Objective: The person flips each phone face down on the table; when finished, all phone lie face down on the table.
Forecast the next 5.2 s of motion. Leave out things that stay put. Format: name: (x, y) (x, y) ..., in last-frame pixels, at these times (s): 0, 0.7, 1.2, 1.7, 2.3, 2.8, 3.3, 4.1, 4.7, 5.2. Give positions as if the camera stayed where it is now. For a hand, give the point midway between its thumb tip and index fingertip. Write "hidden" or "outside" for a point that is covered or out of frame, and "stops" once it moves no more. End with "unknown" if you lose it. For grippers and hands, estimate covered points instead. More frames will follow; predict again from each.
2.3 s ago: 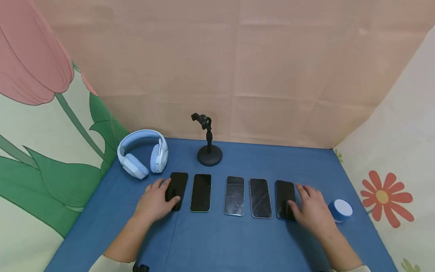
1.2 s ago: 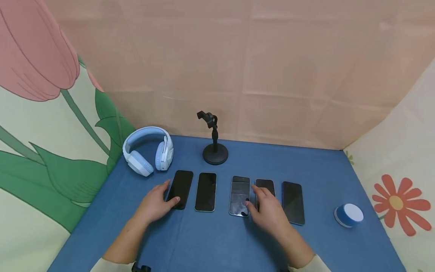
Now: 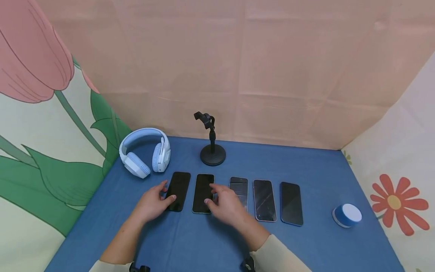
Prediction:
black phone: (178, 191) (178, 191) (178, 191) (178, 191) (177, 190) (177, 188) (181, 187) (187, 187) stops
left hand: (168, 189) (167, 190) (166, 190) (167, 190) (166, 187) (167, 183) (171, 181) (180, 183) (177, 184) (175, 189)
right hand: (205, 192) (187, 194) (181, 197) (179, 198) (178, 199) (178, 198) (176, 194) (184, 193) (188, 194) (190, 195)

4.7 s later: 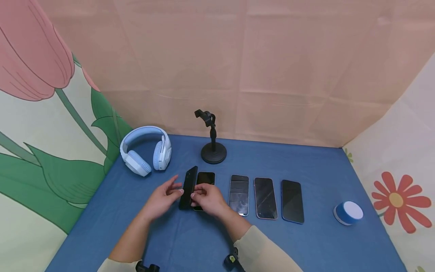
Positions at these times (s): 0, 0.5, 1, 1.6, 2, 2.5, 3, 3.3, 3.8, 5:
left hand: (178, 182) (176, 187) (171, 188) (169, 189) (168, 189) (167, 188) (168, 187) (169, 187) (180, 187) (192, 189)
right hand: (189, 192) (191, 193) (188, 194) (186, 195) (185, 196) (184, 196) (184, 197) (186, 197) (196, 194) (210, 194)

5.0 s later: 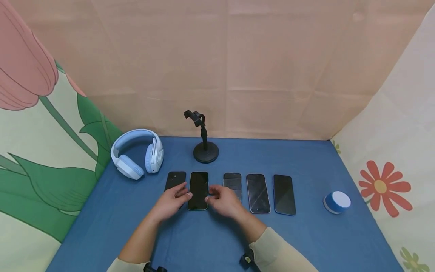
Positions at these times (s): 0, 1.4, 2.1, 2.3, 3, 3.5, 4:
mint green phone: (198, 190) (199, 189) (200, 188) (200, 188) (205, 189) stops
left hand: (186, 189) (182, 184) (186, 181) (188, 181) (194, 182) (194, 187) (193, 188)

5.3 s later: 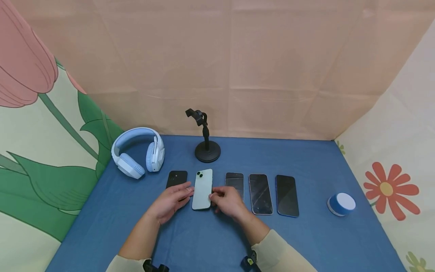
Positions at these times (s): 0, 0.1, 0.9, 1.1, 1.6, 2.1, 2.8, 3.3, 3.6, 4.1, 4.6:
right hand: (207, 193) (207, 193) (207, 195) (207, 196) (210, 197) (219, 196) (234, 193) (239, 192) stops

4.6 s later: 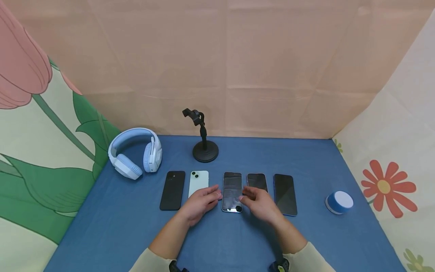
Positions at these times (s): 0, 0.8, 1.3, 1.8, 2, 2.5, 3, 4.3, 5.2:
right hand: (239, 193) (231, 194) (228, 191) (228, 191) (229, 191) (231, 191) (236, 192) (233, 194) (232, 196)

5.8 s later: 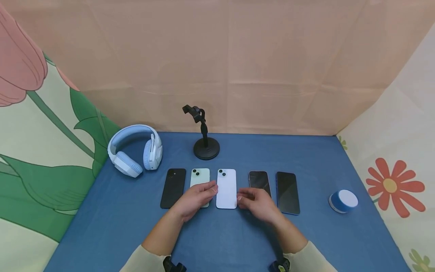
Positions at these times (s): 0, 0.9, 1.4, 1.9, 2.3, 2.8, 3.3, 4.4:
pink phone: (260, 185) (260, 185) (260, 185) (260, 185) (260, 185) (260, 185) (262, 194) (258, 190)
left hand: (214, 187) (229, 192) (236, 194) (242, 195) (244, 194) (247, 195) (245, 194) (244, 188)
right hand: (235, 195) (251, 193) (262, 194) (267, 196) (267, 197) (268, 197) (267, 196) (254, 197)

